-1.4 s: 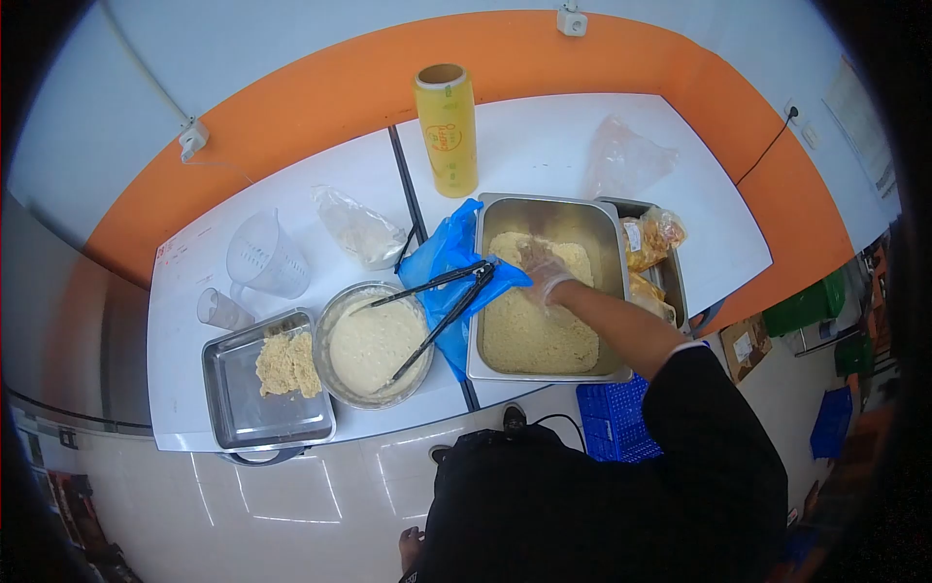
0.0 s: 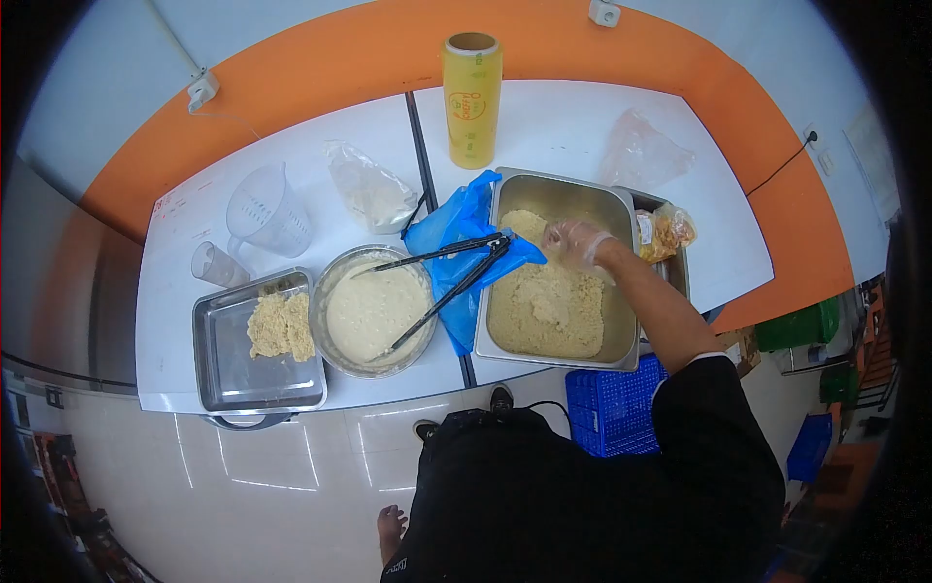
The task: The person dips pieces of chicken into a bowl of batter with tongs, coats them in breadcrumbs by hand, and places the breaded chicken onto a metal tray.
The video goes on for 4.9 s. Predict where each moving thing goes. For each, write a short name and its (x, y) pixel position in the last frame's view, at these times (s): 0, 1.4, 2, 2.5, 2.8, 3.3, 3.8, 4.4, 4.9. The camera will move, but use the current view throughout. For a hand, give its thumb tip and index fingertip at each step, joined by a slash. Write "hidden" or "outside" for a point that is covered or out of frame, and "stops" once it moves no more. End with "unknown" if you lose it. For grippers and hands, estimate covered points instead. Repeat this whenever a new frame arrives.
breaded chicken piece: (548, 293) (548, 293) hidden hidden hidden hidden (573, 282) (552, 305) (540, 288)
right hand: (561, 264)/(547, 241) (555, 272)/(561, 261) (522, 275)/(528, 254) (543, 250)/(546, 241) (530, 269)/(544, 249) (521, 316)/(543, 264) (574, 282)/(571, 251) (562, 305)/(559, 278) (562, 298)/(557, 278)

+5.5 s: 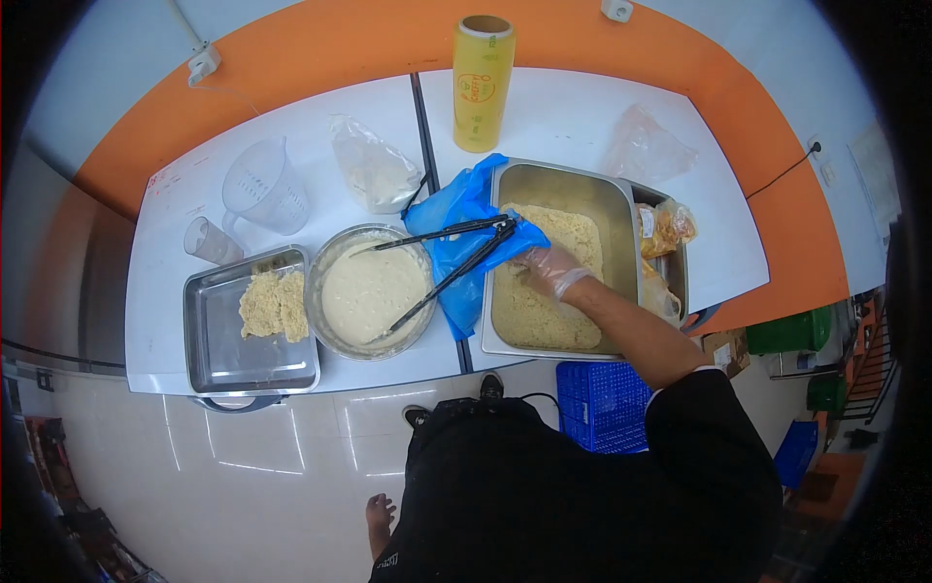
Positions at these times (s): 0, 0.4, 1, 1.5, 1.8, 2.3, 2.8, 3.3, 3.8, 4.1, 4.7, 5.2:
right hand: (521, 274)/(517, 257) (526, 296)/(522, 288) (641, 253)/(635, 243) (663, 231)/(662, 211) (567, 257)/(569, 238) (574, 263)/(561, 238) (578, 236)/(573, 215) (550, 285)/(548, 267) (577, 244)/(575, 236) (672, 244)/(669, 237) (587, 262)/(584, 256) (588, 246)/(590, 243)

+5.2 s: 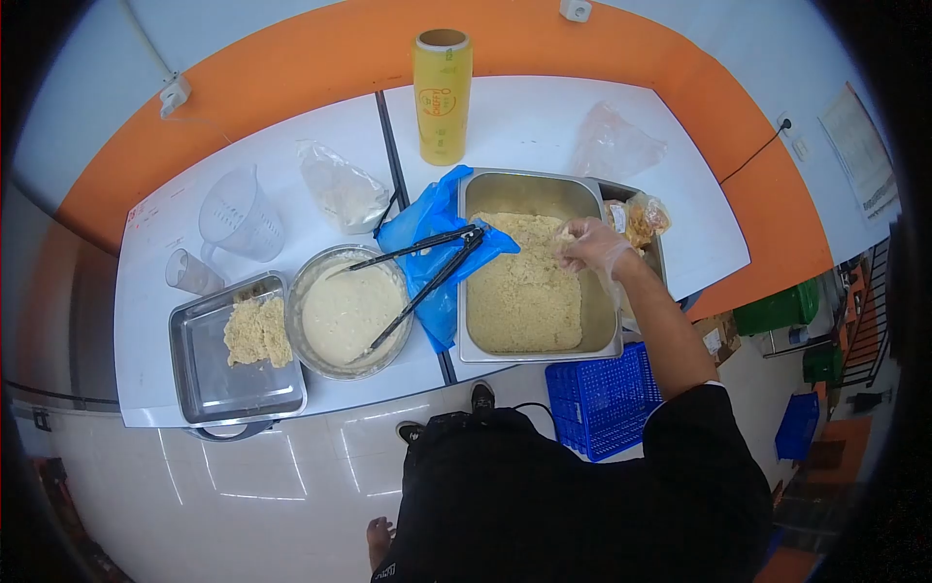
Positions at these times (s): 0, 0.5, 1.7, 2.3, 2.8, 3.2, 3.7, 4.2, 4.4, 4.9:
breaded chicken piece: (537, 259) (537, 259) (537, 259) hidden hidden hidden (541, 290) (528, 273) (530, 267) (543, 270)
left hand: (383, 516)/(383, 516) (375, 498)/(372, 498) (388, 505)/(385, 503) (383, 506)/(382, 505) stops
right hand: (558, 248)/(559, 244) (583, 231)/(583, 227) (514, 331)/(509, 295) (521, 311)/(525, 287) (505, 259)/(516, 227) (504, 253)/(508, 227) (537, 270)/(530, 248) (538, 258)/(552, 254) (542, 255)/(559, 235) (557, 249)/(562, 237)

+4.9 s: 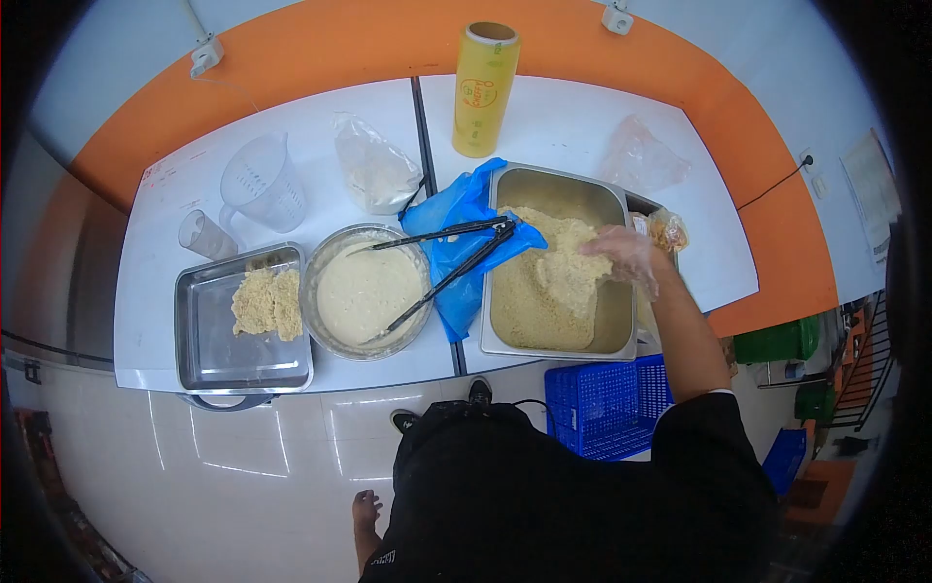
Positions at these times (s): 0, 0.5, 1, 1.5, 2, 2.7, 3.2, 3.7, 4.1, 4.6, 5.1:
breaded chicken piece: (572, 270) (555, 293) (554, 299) (554, 299) (554, 299) (554, 299) (557, 291) (560, 284) (585, 248) (610, 253) (251, 247)
right hand: (585, 252)/(589, 241) (552, 300)/(540, 278) (536, 261)/(539, 260) (520, 259)/(517, 241) (521, 325)/(509, 305) (529, 293)/(530, 268) (562, 282)/(571, 269) (582, 271)/(586, 259) (611, 243)/(608, 233) (641, 230)/(628, 218) (260, 214)/(266, 200)

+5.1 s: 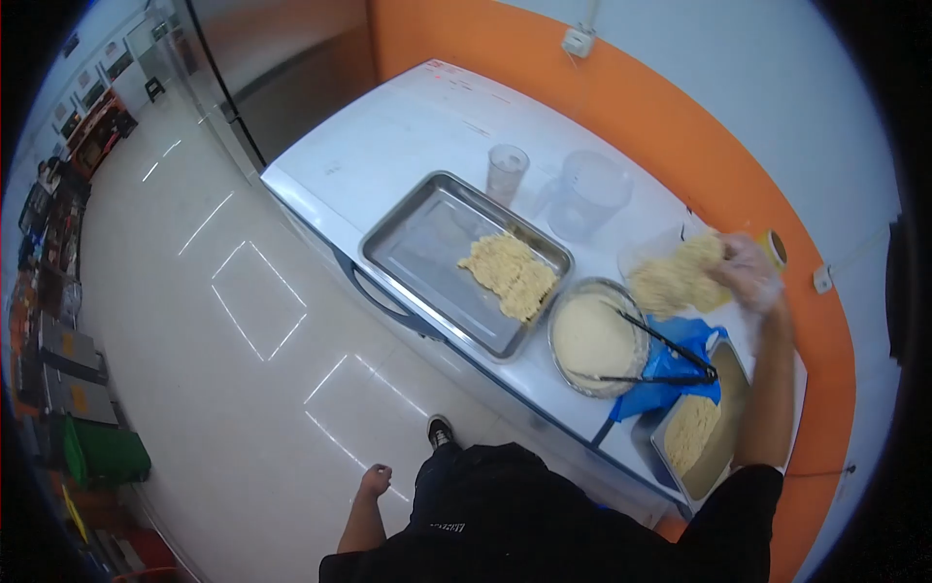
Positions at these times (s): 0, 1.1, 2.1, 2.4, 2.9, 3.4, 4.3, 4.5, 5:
breaded chicken piece: (679, 277) (437, 240) (454, 232) (469, 231) stops
left hand: (389, 469)/(387, 470) (363, 479)/(364, 483) (359, 481)/(360, 484) (369, 440)/(368, 437) (520, 351)/(522, 348) (482, 424)/(480, 418) (465, 488)/(455, 481) (464, 479)/(454, 474) (470, 477)/(461, 473)
right hand: (705, 271)/(702, 262) (445, 248)/(443, 212) (459, 198)/(459, 189) (522, 195)/(517, 197) (522, 231)/(532, 221) (766, 412)/(759, 400) (729, 397)/(723, 401) (756, 395)/(743, 400) (702, 386)/(702, 384)

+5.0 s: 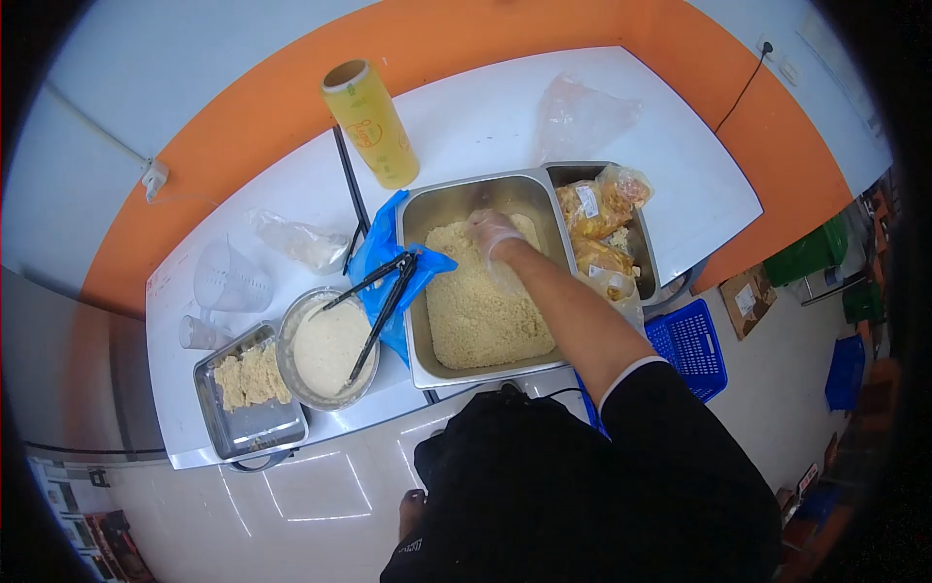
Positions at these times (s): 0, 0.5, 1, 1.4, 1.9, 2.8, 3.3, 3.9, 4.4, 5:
small clump of batter and crumbs: hidden hidden (518, 211) (496, 230) (471, 253) hidden hidden (605, 234) stops
left hand: (422, 492)/(420, 492) (425, 505)/(420, 506) (419, 499)/(417, 499) (419, 496)/(417, 496) (418, 496)/(414, 497) (416, 499)/(414, 499) (420, 496)/(418, 496) (426, 510)/(427, 509) (418, 499)/(418, 499) (415, 497)/(415, 497)
right hand: (468, 237)/(472, 231) (446, 244)/(448, 237) (504, 177)/(499, 186) (483, 198)/(482, 228) (458, 219)/(452, 241) (627, 204)/(629, 184) (546, 201)/(544, 191) (612, 238)/(619, 230) (620, 225)/(618, 223) (632, 208)/(633, 203)

